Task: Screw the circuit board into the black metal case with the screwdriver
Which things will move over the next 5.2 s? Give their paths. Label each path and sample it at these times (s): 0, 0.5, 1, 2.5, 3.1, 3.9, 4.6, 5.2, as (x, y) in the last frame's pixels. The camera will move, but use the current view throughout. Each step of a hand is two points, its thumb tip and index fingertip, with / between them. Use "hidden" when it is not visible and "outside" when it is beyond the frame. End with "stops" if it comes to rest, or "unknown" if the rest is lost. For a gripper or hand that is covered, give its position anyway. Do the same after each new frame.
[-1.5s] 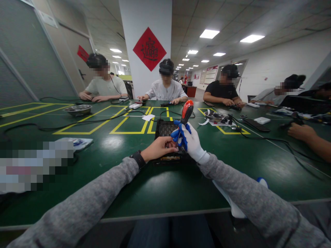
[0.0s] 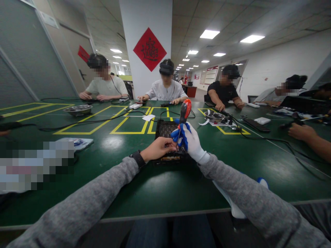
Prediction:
red and black screwdriver: (183, 121) (183, 121) (183, 122) (178, 131) (187, 126) (190, 126) stops
left hand: (177, 149)/(177, 150) (177, 149)/(177, 150) (177, 149)/(177, 150) (160, 134)/(152, 140) (161, 139)/(160, 137) (165, 137)/(165, 136) stops
right hand: (184, 125)/(178, 123) (185, 125)/(179, 123) (184, 125)/(180, 124) (170, 138)/(171, 132) (181, 126)/(181, 125) (185, 125)/(184, 123) (185, 126)/(185, 124) (188, 125)/(187, 123)

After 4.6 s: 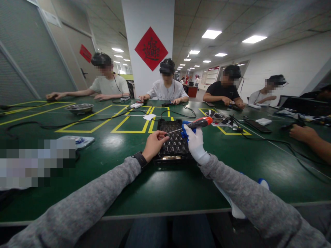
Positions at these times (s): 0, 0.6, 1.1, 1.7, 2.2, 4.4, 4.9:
left hand: (168, 137)/(167, 134) (167, 137)/(167, 136) (168, 139)/(169, 135) (169, 140)/(170, 136) (168, 141)/(171, 138) (175, 141)/(178, 153) (175, 142)/(178, 153)

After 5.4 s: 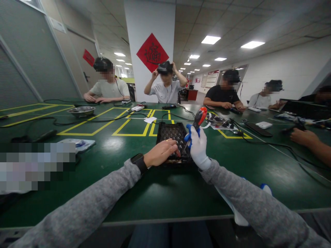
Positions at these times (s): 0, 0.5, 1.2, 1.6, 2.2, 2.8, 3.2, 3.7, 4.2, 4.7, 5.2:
red and black screwdriver: (195, 127) (195, 127) (189, 126) (188, 126) (185, 126) (186, 127) (185, 127) (185, 127) (186, 127) (184, 127) (182, 128)
left hand: (178, 145)/(181, 156) (180, 147)/(182, 155) (186, 154)/(181, 154) (184, 152)/(180, 153) (184, 153)/(179, 153) (183, 150)/(182, 153) (183, 152)/(180, 153) stops
right hand: (194, 128)/(189, 128) (193, 128)/(188, 128) (189, 128)/(185, 127) (188, 128)/(183, 128) (186, 130)/(182, 127) (186, 130)/(181, 129) (185, 130)/(181, 128) (184, 131)/(181, 128) (185, 130)/(181, 127) (184, 130)/(182, 128) (183, 131)/(180, 129)

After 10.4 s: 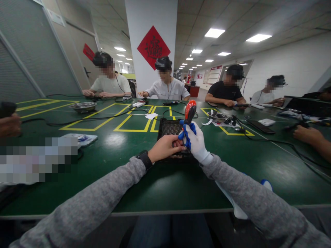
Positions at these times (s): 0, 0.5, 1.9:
red and black screwdriver: (187, 123) (187, 123) (144, 112)
left hand: (185, 148)/(181, 147) (184, 147)/(181, 147) (154, 125)/(154, 129)
right hand: (187, 126)/(183, 123) (187, 126)/(183, 124) (197, 123)/(197, 118)

